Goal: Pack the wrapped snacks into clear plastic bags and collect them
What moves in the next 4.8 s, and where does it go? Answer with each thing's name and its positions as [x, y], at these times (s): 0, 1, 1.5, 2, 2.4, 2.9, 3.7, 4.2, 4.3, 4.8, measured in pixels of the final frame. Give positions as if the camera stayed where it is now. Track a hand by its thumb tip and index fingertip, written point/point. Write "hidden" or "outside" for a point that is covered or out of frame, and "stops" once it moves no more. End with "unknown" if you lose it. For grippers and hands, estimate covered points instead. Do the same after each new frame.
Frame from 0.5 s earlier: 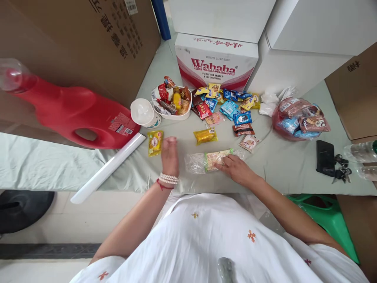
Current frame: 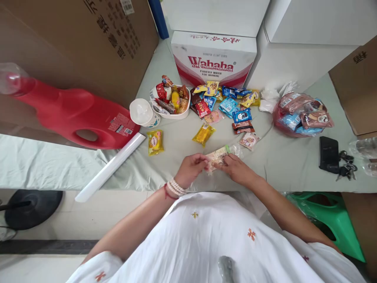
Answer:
green-edged wafer pack: [217, 157] [218, 154] [217, 153] [270, 129] [308, 111] [321, 107] [314, 104] [308, 106] [309, 105] [331, 110]
left hand: [207, 162]/[209, 163] [216, 158]/[211, 155] [217, 155]/[212, 159] [182, 172]/[180, 172] [182, 174]/[181, 174] [183, 174]/[181, 174] [182, 175]/[180, 175] [180, 177]/[180, 175] [179, 179]/[180, 176] [180, 181]/[180, 178]
right hand: [226, 167]/[212, 165] [225, 151]/[222, 153] [216, 170]/[214, 153] unknown

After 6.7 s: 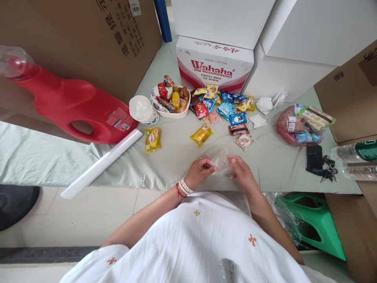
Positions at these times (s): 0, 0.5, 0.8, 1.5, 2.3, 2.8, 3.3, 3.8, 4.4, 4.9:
clear plastic wrap sheet: [222, 164] [213, 153] [216, 154] [218, 153] [212, 160] [209, 153] [209, 166] [226, 169] [223, 164] [206, 154]
left hand: [218, 168]/[211, 168] [201, 162]/[192, 155] [217, 160]/[218, 160] [206, 159]/[203, 163] [188, 162]/[186, 165] [210, 159]/[204, 159] [183, 162]/[181, 152] [201, 150]/[200, 158] [214, 163]/[213, 164] [182, 150]/[176, 150]
right hand: [231, 159]/[229, 161] [230, 158]/[232, 160] [233, 158]/[234, 162] [223, 165]/[226, 156] [229, 170]/[235, 156] [216, 150]/[215, 154] [235, 159]/[233, 162] [242, 155]/[240, 159] [240, 148]/[238, 153] [241, 152]/[241, 158]

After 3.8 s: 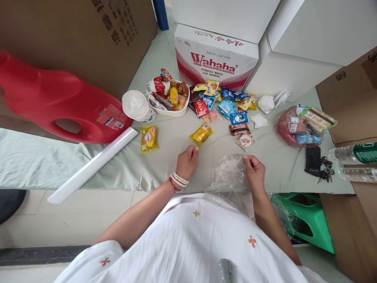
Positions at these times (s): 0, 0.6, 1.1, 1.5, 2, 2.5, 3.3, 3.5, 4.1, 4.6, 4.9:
yellow wrapped cake: [201, 134] [201, 134] [201, 134] [201, 134] [198, 138] [240, 157] [232, 159] [216, 159] stops
clear plastic wrap sheet: [229, 173] [227, 168] [209, 156] [220, 158] [223, 165] [222, 166] [228, 173] [228, 173] [212, 163] [218, 155] [215, 157]
left hand: [202, 151]/[200, 159] [215, 164]/[214, 166] [182, 151]/[176, 151] [193, 169]/[199, 168] [218, 167]/[212, 167] [215, 162]/[208, 158] [200, 164]/[208, 158] [197, 164]/[203, 155] [190, 178]/[193, 180] [193, 148]/[193, 143] [196, 150]/[190, 126]
right hand: [244, 157]/[241, 161] [242, 149]/[240, 154] [243, 153]/[242, 160] [245, 156]/[244, 162] [206, 135]/[197, 129] [244, 158]/[235, 148] [228, 166]/[229, 158] [217, 165]/[216, 156] [236, 182]/[232, 183] [233, 140]/[232, 138] [217, 143]/[218, 135]

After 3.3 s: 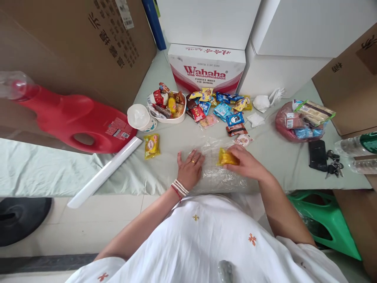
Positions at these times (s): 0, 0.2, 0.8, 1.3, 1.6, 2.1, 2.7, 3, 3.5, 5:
yellow wrapped cake: [227, 158] [214, 160] [214, 162] [214, 162] [214, 162] [208, 162] [211, 163] [221, 161] [215, 160] [308, 127]
clear plastic wrap sheet: [219, 168] [219, 168] [201, 160] [210, 154] [208, 156] [195, 161] [202, 163] [219, 162] [215, 160] hidden
left hand: [199, 166]/[206, 160] [197, 166]/[201, 157] [189, 180]/[193, 182] [192, 151]/[191, 146] [195, 153]/[187, 131] [186, 158]/[191, 158] [204, 162]/[202, 165] [213, 161]/[215, 159] [215, 162]/[212, 161] [188, 173]/[185, 172]
right hand: [224, 165]/[225, 157] [215, 165]/[214, 157] [235, 181]/[232, 182] [229, 140]/[229, 138] [215, 144]/[216, 137] [221, 170]/[208, 166] [217, 170]/[208, 169] [227, 161]/[226, 154] [221, 166]/[213, 163] [285, 117]/[281, 114]

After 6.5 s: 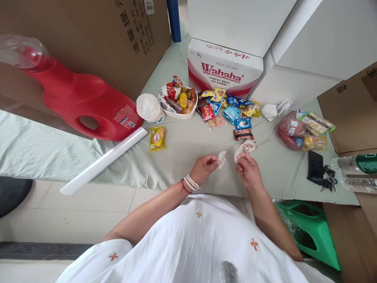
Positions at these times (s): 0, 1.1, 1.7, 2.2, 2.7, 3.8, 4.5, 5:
clear plastic wrap sheet: [227, 158] [218, 167] [208, 159] [208, 161] [216, 166] [201, 155] [208, 163] [212, 167]
small clear plastic scrap: [239, 154] [262, 142] stops
left hand: [223, 161]/[218, 165] [207, 168]/[202, 173] [199, 165]/[196, 159] [192, 150]/[187, 154] [192, 154]/[189, 154] [196, 148]/[191, 152] [191, 145]/[187, 149] [179, 159]/[175, 161]
right hand: [238, 155]/[240, 158] [237, 153]/[238, 158] [217, 160]/[218, 163] [226, 169]/[227, 174] [262, 171]/[261, 171] [212, 153]/[207, 155] [221, 167]/[220, 167] [228, 158]/[229, 161]

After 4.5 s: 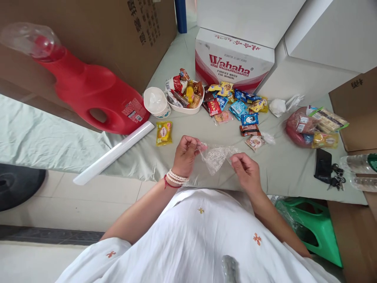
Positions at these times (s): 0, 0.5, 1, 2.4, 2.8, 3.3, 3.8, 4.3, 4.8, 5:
clear plastic wrap sheet: [216, 157] [219, 162] [224, 164] [208, 159] [207, 160] [213, 156] [213, 162] [214, 159] [215, 153] [214, 148]
left hand: [199, 139]/[194, 143] [186, 153]/[181, 156] [221, 151]/[213, 151] [189, 152]/[191, 150] [199, 149]/[195, 147] [195, 140]/[195, 146] [193, 157]/[198, 147] [207, 147]/[205, 156] [191, 135]/[195, 140] [191, 131]/[189, 131]
right hand: [229, 161]/[227, 162] [236, 153]/[236, 156] [233, 166]/[232, 168] [232, 146]/[231, 151] [216, 152]/[216, 148] [233, 151]/[230, 152] [227, 154]/[227, 149] [223, 149]/[224, 147] [244, 137]/[237, 141] [245, 134]/[242, 140]

